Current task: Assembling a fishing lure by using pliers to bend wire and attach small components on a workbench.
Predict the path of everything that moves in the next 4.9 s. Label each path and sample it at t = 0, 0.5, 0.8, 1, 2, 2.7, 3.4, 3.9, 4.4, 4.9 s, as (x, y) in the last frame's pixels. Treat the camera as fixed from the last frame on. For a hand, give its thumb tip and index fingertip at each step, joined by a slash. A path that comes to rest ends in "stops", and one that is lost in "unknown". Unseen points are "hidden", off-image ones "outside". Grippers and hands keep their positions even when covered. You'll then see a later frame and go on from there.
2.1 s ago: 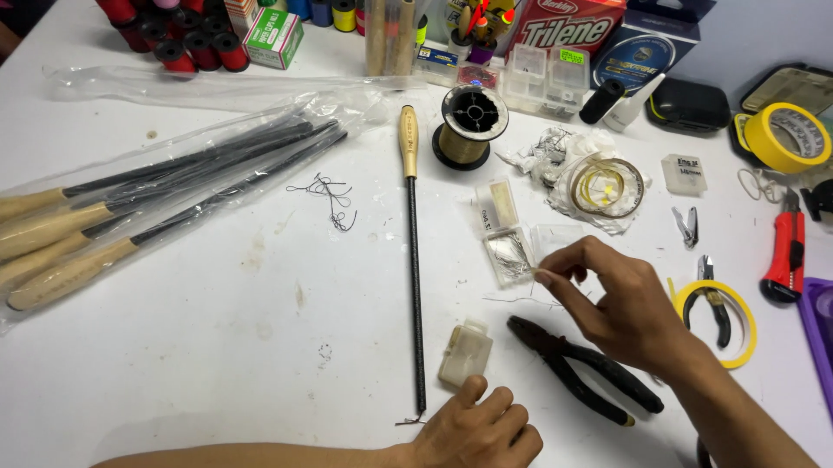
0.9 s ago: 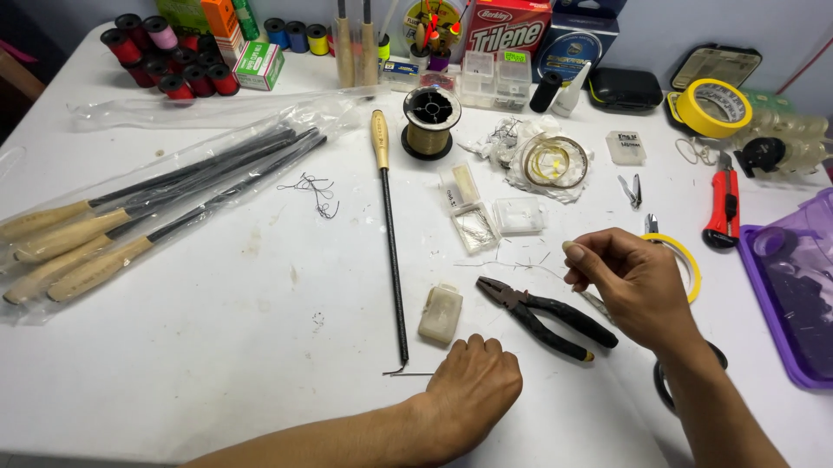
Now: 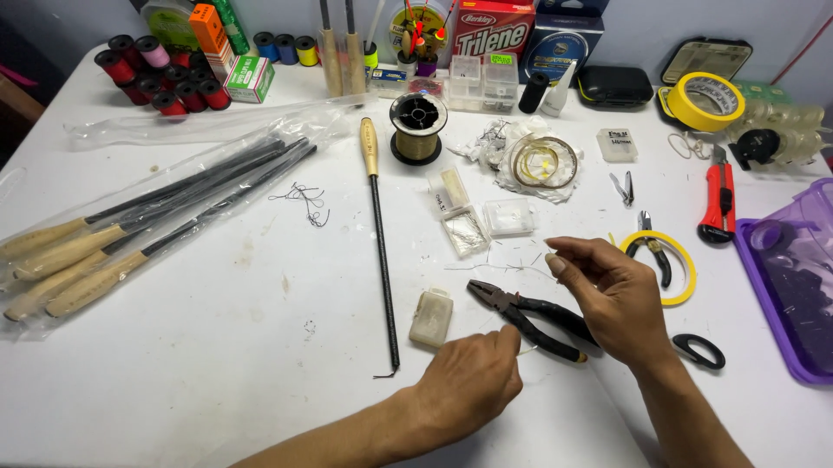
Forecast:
thin dark stick with pale tip: (523, 352) (499, 287) (501, 292) (501, 295) (501, 301) (495, 295) (496, 299) hidden hidden hidden
tiny metal wire pin: (547, 251) (535, 255) (518, 287) (512, 292) (518, 291) (522, 291) (517, 291) hidden hidden hidden
left hand: (495, 361)/(501, 358) (495, 299)/(497, 291) (492, 305)/(498, 291) (491, 307)/(498, 296) (498, 313)/(511, 292) (488, 311)/(503, 296) (490, 313)/(506, 299) (496, 330)/(518, 315) (498, 330)/(514, 320) (491, 322)/(511, 302)
right hand: (553, 263)/(548, 248) (543, 279)/(538, 265) (524, 301)/(530, 284) (520, 307)/(529, 293) (528, 310)/(536, 293) (537, 308)/(540, 293) (534, 309)/(529, 291) (526, 331)/(511, 310) (520, 326)/(508, 319) (521, 317)/(505, 318)

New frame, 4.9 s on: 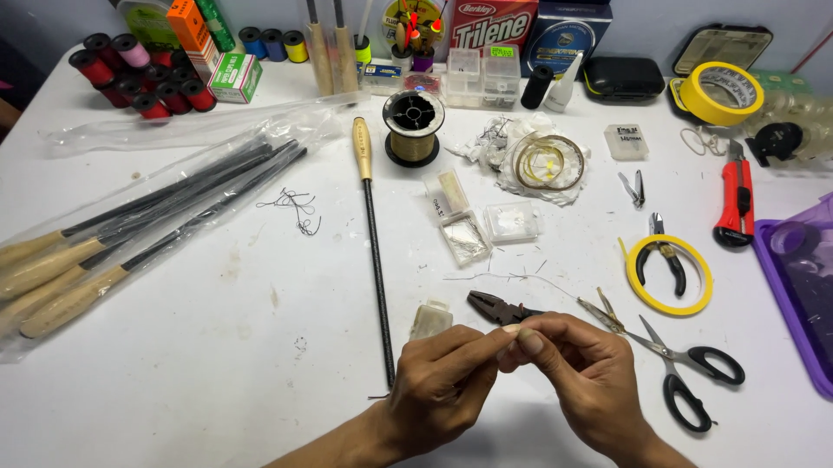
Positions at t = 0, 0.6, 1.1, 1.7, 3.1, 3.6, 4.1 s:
black-handled pliers: (513, 315) (513, 315) (522, 319) (558, 319) (561, 348) (548, 340) (537, 364)
thin dark stick with pale tip: hidden hidden hidden (487, 316) hidden (432, 292) (439, 286)
left hand: (492, 345)/(514, 327) (479, 320)/(490, 300) (467, 317)/(479, 296) (472, 329)/(477, 309) (468, 332)/(485, 323) (463, 317)/(472, 318) (463, 329)/(471, 329)
right hand: (526, 338)/(508, 338) (540, 311)/(532, 318) (518, 345)/(526, 310) (536, 344)/(575, 313) (550, 337)/(593, 362) (541, 329)/(586, 362) (514, 385)/(541, 389)

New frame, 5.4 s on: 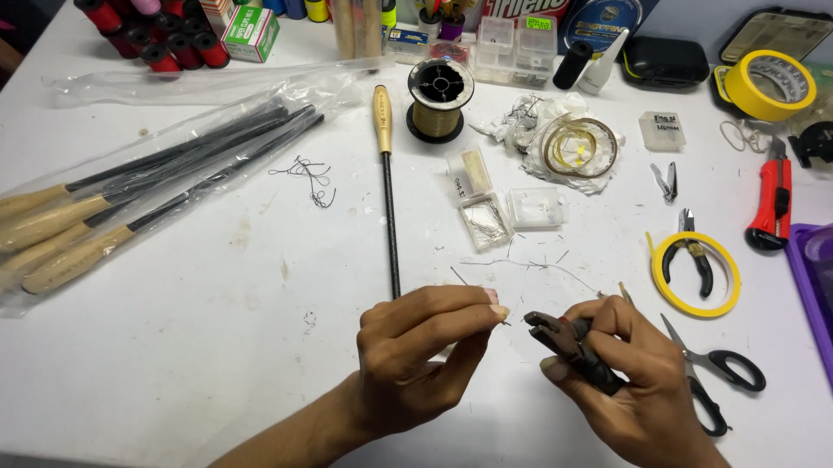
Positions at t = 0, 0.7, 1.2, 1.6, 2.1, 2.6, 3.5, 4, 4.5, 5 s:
black-handled pliers: (579, 350) (565, 364) (565, 361) (604, 351) (582, 340) (543, 333) (510, 376) (512, 369) (520, 356) (557, 306)
thin dark stick with pale tip: (462, 278) (476, 281) (487, 282) (503, 359) (453, 383) stops
small closed translucent off-white case: (452, 292) (452, 292) (452, 292) (452, 292) (455, 305) (453, 300) (436, 351) (448, 330) (457, 316) (463, 306)
left hand: (489, 311)/(501, 314) (495, 317)/(512, 325) (501, 324)/(515, 326) (524, 334)/(523, 330) (481, 309)/(444, 286) (479, 307)/(464, 278) (454, 323)/(466, 334) (480, 315)/(467, 319) (480, 307)/(467, 310) (473, 305)/(452, 291)
right hand: (547, 358)/(577, 369) (531, 375)/(567, 388) (573, 374)/(546, 350) (630, 370)/(585, 358) (593, 352)/(574, 354) (538, 336)/(530, 341) (499, 381)/(500, 384) (486, 367)/(504, 384) (491, 360)/(522, 375) (533, 319)/(571, 303)

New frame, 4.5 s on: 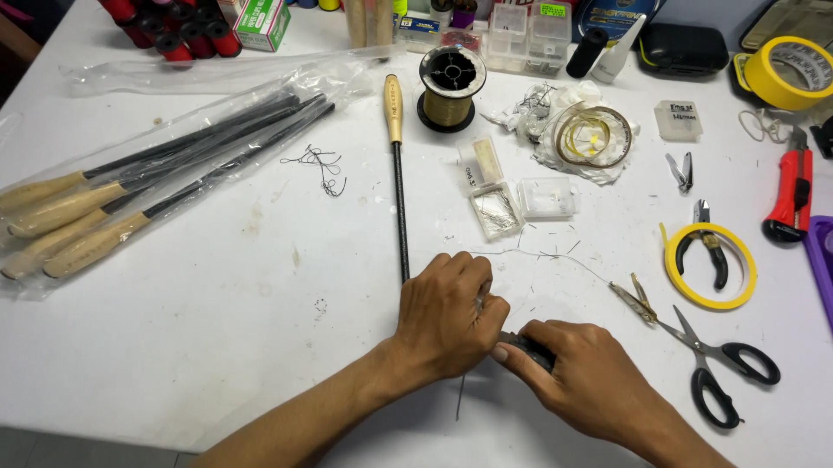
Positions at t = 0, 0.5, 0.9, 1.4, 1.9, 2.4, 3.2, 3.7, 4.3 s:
black-handled pliers: (528, 348) (566, 298) (561, 314) (566, 321) (562, 335) (579, 323) (578, 314) (575, 325) (574, 333)
left hand: (489, 298)/(476, 301) (482, 296)/(461, 283) (514, 294)/(492, 254) (516, 298)/(513, 273) (507, 301)/(512, 295) (511, 305)/(514, 294) (506, 292)/(510, 284) (506, 309)/(516, 296) (514, 324)/(517, 309)
right hand: (500, 352)/(531, 367) (543, 311)/(581, 296) (535, 325)/(598, 344) (538, 330)/(577, 351) (530, 348)/(580, 361) (554, 307)/(591, 343) (569, 290)/(595, 342) (535, 333)/(573, 345) (537, 338)/(585, 359)

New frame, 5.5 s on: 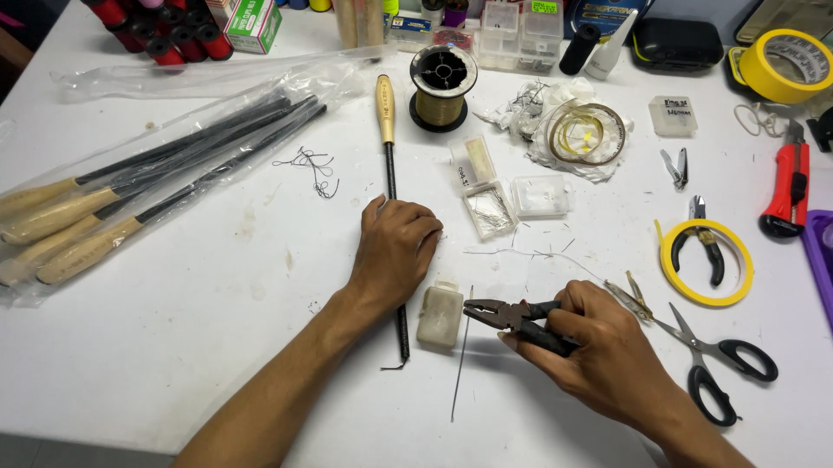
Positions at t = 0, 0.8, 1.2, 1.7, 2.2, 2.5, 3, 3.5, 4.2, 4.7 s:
black-handled pliers: (531, 322) (532, 318) (532, 306) (529, 305) stops
thin dark stick with pale tip: (462, 354) (462, 354) (462, 354) (462, 354) (462, 354) (462, 354) (443, 402) (444, 408) (499, 370) (501, 380)
left hand: (433, 233)/(438, 231) (435, 236)/(437, 236) (464, 246)/(451, 249) (502, 319)/(473, 295) (491, 318)/(474, 303) (489, 314)/(471, 306) (490, 323)/(479, 333) (482, 326)/(473, 325) (494, 365)/(490, 355) (498, 376)/(494, 366)
right hand: (511, 341)/(557, 346) (513, 339)/(559, 341) (522, 329)/(552, 325) (526, 332)/(546, 313) (526, 327)/(542, 309) (528, 325)/(544, 307) (530, 318)/(543, 300) (528, 317)/(540, 303) stops

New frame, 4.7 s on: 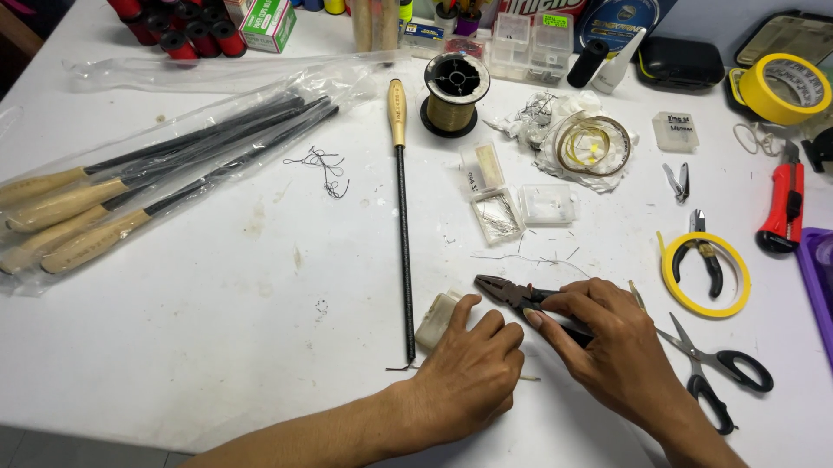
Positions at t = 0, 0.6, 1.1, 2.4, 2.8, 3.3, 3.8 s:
thin dark stick with pale tip: (523, 378) (523, 383) (536, 384) (570, 382) (569, 364) (551, 330) (548, 328)
left hand: (502, 379)/(499, 369) (495, 370)/(496, 376) (498, 374)/(492, 384) (552, 380)/(530, 378) (549, 370)/(533, 362) (533, 342)/(529, 329) (531, 339)/(534, 321)
right hand: (535, 321)/(543, 311) (542, 305)/(542, 304) (522, 223)/(521, 220) (504, 206)/(508, 212) (501, 210)/(502, 210) (499, 204)/(500, 207) (513, 198)/(512, 212)

